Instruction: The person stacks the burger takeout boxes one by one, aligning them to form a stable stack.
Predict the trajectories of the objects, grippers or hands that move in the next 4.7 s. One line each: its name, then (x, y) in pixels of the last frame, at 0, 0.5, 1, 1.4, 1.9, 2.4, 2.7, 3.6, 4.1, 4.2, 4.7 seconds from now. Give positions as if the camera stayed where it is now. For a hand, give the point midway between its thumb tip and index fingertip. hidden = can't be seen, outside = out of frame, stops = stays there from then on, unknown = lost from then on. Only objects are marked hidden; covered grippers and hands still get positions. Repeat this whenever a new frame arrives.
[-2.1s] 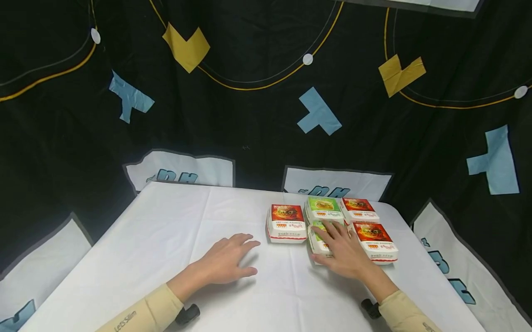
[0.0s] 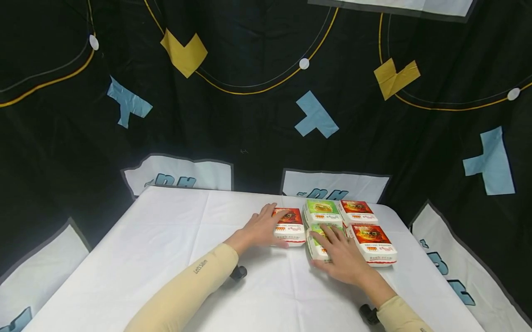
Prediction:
red and white burger box: (286, 227) (286, 227) (286, 226) (285, 226) (277, 228) (271, 230) (267, 231) (263, 232) (261, 232) stops
left hand: (282, 227) (281, 226) (280, 226) (279, 226) (272, 228) (265, 230) (261, 231) (257, 231) (255, 231) stops

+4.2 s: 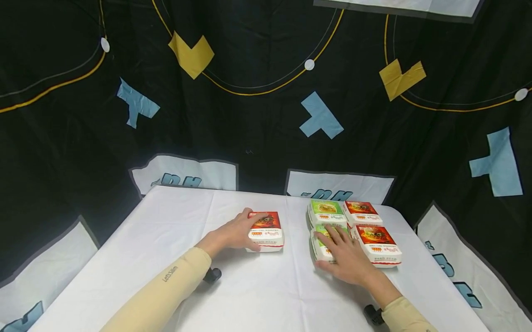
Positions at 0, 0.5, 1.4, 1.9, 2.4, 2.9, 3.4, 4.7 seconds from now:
green and white burger box: (332, 246) (332, 246) (332, 246) (332, 245) (332, 245) (331, 246) (329, 246) (306, 235)

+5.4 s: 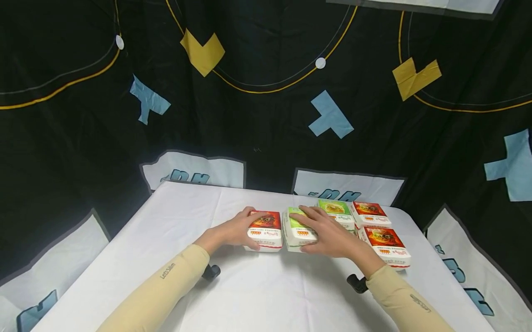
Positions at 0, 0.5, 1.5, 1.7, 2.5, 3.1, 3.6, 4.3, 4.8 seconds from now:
green and white burger box: (303, 229) (297, 227) (287, 221) (286, 221) (284, 220) (280, 219) (278, 218) (273, 218) (270, 218)
right hand: (288, 231) (282, 228) (273, 224) (273, 223) (272, 222) (268, 221) (267, 220) (263, 221) (262, 222)

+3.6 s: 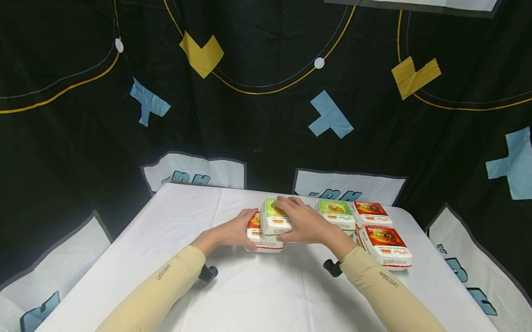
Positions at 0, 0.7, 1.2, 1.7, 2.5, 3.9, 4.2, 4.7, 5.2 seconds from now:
green and white burger box: (278, 219) (273, 218) (270, 218) (268, 218) stops
left hand: (253, 227) (254, 230) (254, 231) (255, 232) (252, 230) (253, 226) (254, 222) (252, 214) (259, 213)

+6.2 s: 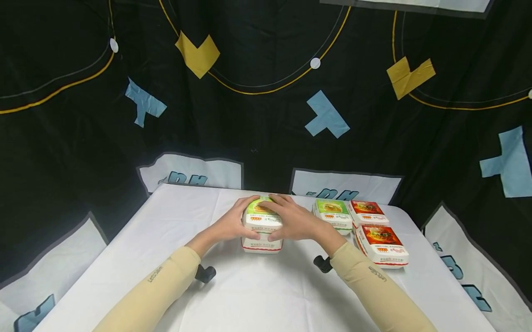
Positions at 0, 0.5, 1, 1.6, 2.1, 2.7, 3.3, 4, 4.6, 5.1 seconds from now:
right hand: (256, 220) (266, 220) (278, 221) (297, 228) (313, 232) (327, 239) (339, 239) (348, 239) (352, 241) (353, 245)

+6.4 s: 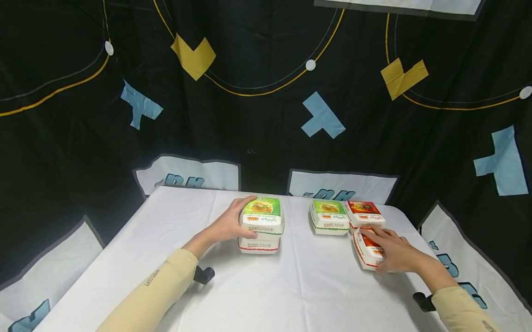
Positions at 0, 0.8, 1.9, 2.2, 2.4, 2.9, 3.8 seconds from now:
red and white burger box: (377, 248) (377, 248) (375, 248) (373, 247) (372, 246) (369, 244) (367, 239)
right hand: (358, 250) (357, 247) (356, 247) (354, 246) (353, 245) (352, 242) (350, 237)

